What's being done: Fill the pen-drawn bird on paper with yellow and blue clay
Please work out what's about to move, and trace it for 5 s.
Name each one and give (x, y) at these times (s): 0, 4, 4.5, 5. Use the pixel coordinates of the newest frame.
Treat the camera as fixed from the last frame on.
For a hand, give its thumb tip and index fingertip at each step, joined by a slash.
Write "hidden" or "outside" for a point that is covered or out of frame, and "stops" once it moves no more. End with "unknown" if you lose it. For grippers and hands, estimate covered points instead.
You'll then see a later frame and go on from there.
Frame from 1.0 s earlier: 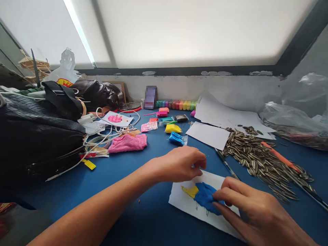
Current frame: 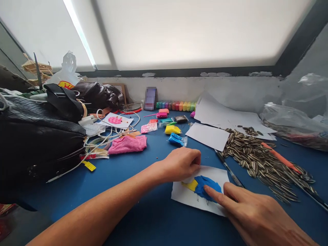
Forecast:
left hand: (197, 167)/(197, 168) (201, 205)/(205, 176) (196, 204)/(205, 176) unknown

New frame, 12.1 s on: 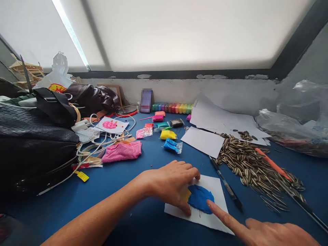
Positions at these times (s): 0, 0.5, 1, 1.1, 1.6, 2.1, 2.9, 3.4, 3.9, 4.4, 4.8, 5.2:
small piece of blue clay: hidden hidden hidden hidden hidden hidden hidden hidden hidden (216, 185) (212, 178) hidden
left hand: (190, 217)/(198, 185) (189, 217)/(197, 185) (190, 215)/(198, 184) (190, 216)/(198, 184) (190, 215)/(198, 184) (187, 216)/(198, 184) (186, 213)/(198, 183) (185, 212)/(198, 183) (192, 185)/(200, 175) (225, 181)/(230, 194) (220, 181)/(213, 179) (221, 191)/(207, 182)

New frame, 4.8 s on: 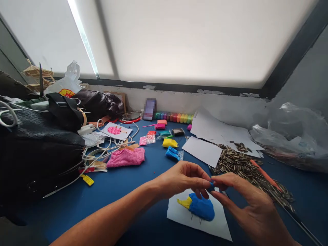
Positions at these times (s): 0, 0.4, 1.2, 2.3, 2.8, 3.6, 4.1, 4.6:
left hand: (219, 187)/(212, 186) (219, 196)/(207, 188) (189, 166)/(196, 175) (196, 221)/(201, 191) (198, 220)/(200, 197) (195, 219)/(199, 197) (194, 218)/(199, 198) (194, 218)/(200, 196)
right hand: (215, 191)/(211, 184) (214, 197)/(209, 193) (215, 199)/(213, 208) (226, 212)/(210, 205) (228, 225)/(202, 201) (232, 227)/(202, 199) (234, 219)/(207, 197) (234, 223)/(209, 203)

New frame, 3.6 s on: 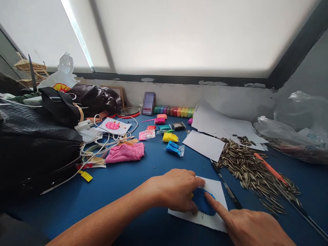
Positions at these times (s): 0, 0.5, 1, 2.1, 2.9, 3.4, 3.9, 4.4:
left hand: (198, 215)/(202, 192) (197, 214)/(202, 193) (197, 214)/(203, 190) (210, 197)/(220, 182) (220, 199)/(213, 204) (190, 168)/(191, 172) (188, 175)/(189, 177) (189, 173)/(189, 176)
right hand: (237, 222)/(205, 194) (239, 215)/(210, 192) (239, 219)/(212, 198) (215, 203)/(210, 190) (219, 198)/(217, 205) (208, 191)/(205, 197) (209, 195)/(199, 196) (222, 206)/(198, 193)

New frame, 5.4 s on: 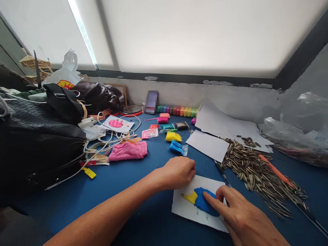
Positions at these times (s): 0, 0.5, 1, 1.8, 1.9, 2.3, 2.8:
right hand: (224, 207)/(203, 199) (221, 205)/(201, 192) (223, 203)/(198, 192) (226, 210)/(205, 200) (225, 210)/(201, 194) (222, 211)/(201, 196) (229, 215)/(208, 198)

